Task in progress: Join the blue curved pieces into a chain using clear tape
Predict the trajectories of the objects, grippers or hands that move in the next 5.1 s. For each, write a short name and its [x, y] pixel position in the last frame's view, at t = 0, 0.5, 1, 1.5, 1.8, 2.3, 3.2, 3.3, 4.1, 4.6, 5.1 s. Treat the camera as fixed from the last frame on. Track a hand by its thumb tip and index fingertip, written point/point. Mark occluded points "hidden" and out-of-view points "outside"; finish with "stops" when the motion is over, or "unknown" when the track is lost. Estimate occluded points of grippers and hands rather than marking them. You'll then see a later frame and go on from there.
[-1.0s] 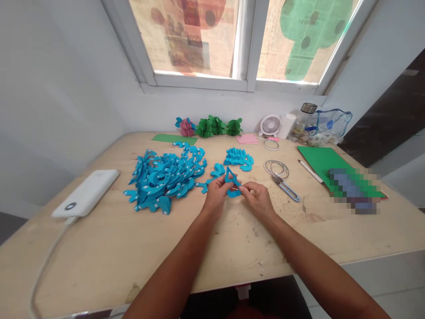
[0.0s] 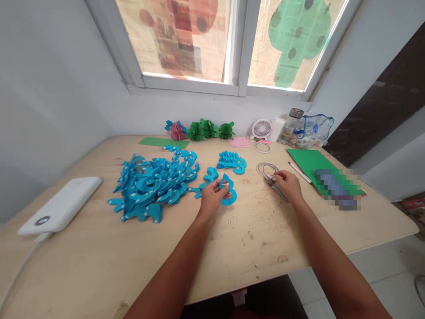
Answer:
blue curved paper piece: [229, 190] [231, 191] [230, 191] [230, 191] [230, 191] [231, 192] [234, 197] stops
left hand: [231, 186]/[228, 182] [233, 187]/[229, 183] [233, 187]/[229, 182] [232, 188]/[229, 181] [233, 187]/[228, 180] [234, 187]/[230, 181] [234, 187]/[232, 188] [235, 187]/[233, 188] stops
right hand: [278, 176]/[275, 176] [272, 178]/[272, 180] [273, 176]/[272, 179] [277, 176]/[276, 178] [275, 172]/[274, 174] [237, 184]/[233, 184] [240, 187]/[235, 188] stops

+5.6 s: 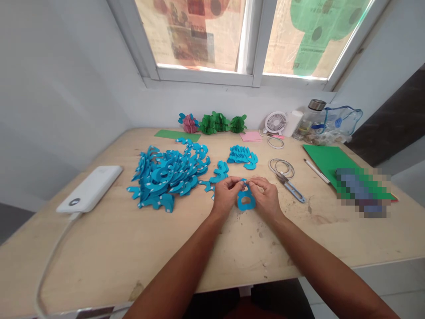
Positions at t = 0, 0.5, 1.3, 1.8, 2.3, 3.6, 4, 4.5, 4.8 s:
left hand: [245, 183]/[246, 184] [244, 184]/[245, 184] [240, 184]/[243, 183] [241, 184]/[243, 184] [239, 182]/[240, 182] [250, 191]/[249, 188] [250, 192]/[249, 187] [250, 192]/[249, 188] [248, 188]/[247, 185]
right hand: [250, 184]/[244, 185] [250, 184]/[243, 185] [249, 186]/[242, 185] [249, 186]/[242, 185] [253, 184]/[247, 183] [283, 169]/[281, 166] [287, 174]/[284, 172] stops

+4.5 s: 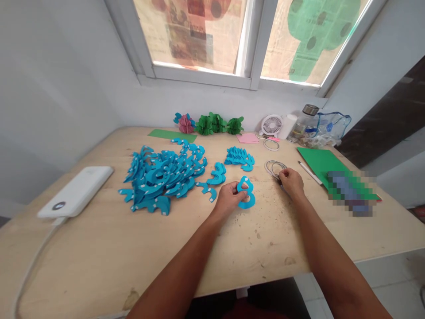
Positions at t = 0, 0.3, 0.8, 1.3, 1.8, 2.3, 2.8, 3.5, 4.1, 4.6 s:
blue curved paper piece: [247, 192] [245, 190] [240, 184] [233, 181] [237, 180] [240, 180] stops
left hand: [248, 194]/[247, 189] [247, 190]/[245, 186] [240, 184]/[239, 180] [235, 180]/[233, 174] [243, 183]/[242, 182] [242, 184]/[242, 187] [243, 185]/[241, 188] [245, 191]/[241, 192] stops
right hand: [281, 174]/[280, 176] [282, 173]/[281, 174] [272, 169]/[273, 171] [243, 184]/[242, 185] [246, 183]/[246, 186] [246, 187]/[245, 189] stops

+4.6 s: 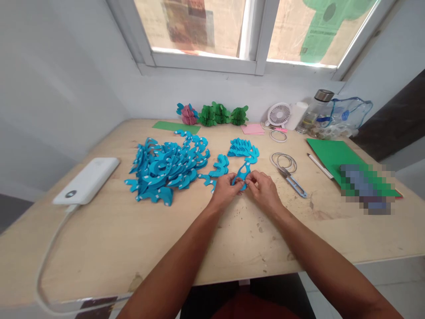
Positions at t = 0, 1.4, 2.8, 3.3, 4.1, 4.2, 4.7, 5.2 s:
blue curved paper piece: [243, 175] [243, 172] [246, 182] [249, 181] [248, 179] [243, 174] hidden hidden
left hand: [245, 183]/[241, 185] [246, 181]/[243, 182] [248, 177]/[244, 182] [251, 185]/[248, 187] [243, 184]/[244, 181] [237, 179]/[239, 176] [172, 162]/[172, 157] [239, 176]/[242, 174]
right hand: [248, 181]/[247, 185] [247, 181]/[248, 184] [250, 175]/[252, 181] [254, 172]/[250, 177] [258, 169]/[251, 173] [260, 169]/[252, 170] [256, 174]/[249, 171] [275, 161]/[269, 158]

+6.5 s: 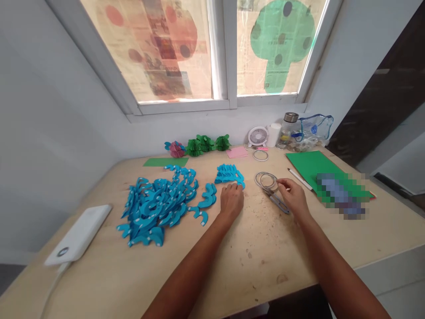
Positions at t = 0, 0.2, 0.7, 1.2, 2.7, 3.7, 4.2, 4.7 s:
grey-blue thread snips: [276, 200] [275, 200] [278, 194] [292, 190] [267, 191] [269, 190] [259, 198] [259, 198]
thin tape roll: [268, 182] [268, 182] [267, 183] [260, 188] [246, 193] [241, 196] [244, 196] [247, 198]
left hand: [240, 194]/[242, 192] [250, 193]/[253, 190] [259, 189]/[262, 188] [258, 203]/[260, 203] [251, 210]/[254, 206] [246, 204]/[249, 196] [245, 202]/[246, 194] [247, 205]/[249, 197]
right hand: [279, 185]/[276, 183] [276, 196]/[277, 193] [277, 199]/[276, 194] [287, 187]/[285, 188] [258, 194]/[260, 195] [262, 193]/[262, 189] [259, 194]/[254, 204] [259, 195]/[254, 205]

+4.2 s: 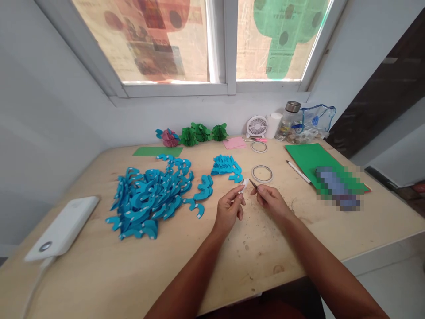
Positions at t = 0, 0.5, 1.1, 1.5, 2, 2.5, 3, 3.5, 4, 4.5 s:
right hand: [258, 187]/[253, 197] [258, 188]/[253, 198] [258, 188]/[253, 196] [254, 192]/[250, 197] [254, 193]/[249, 195] [254, 194]/[250, 194] [252, 196]/[249, 194] [253, 195]/[249, 195] [253, 195]/[250, 193] [250, 198]/[247, 194]

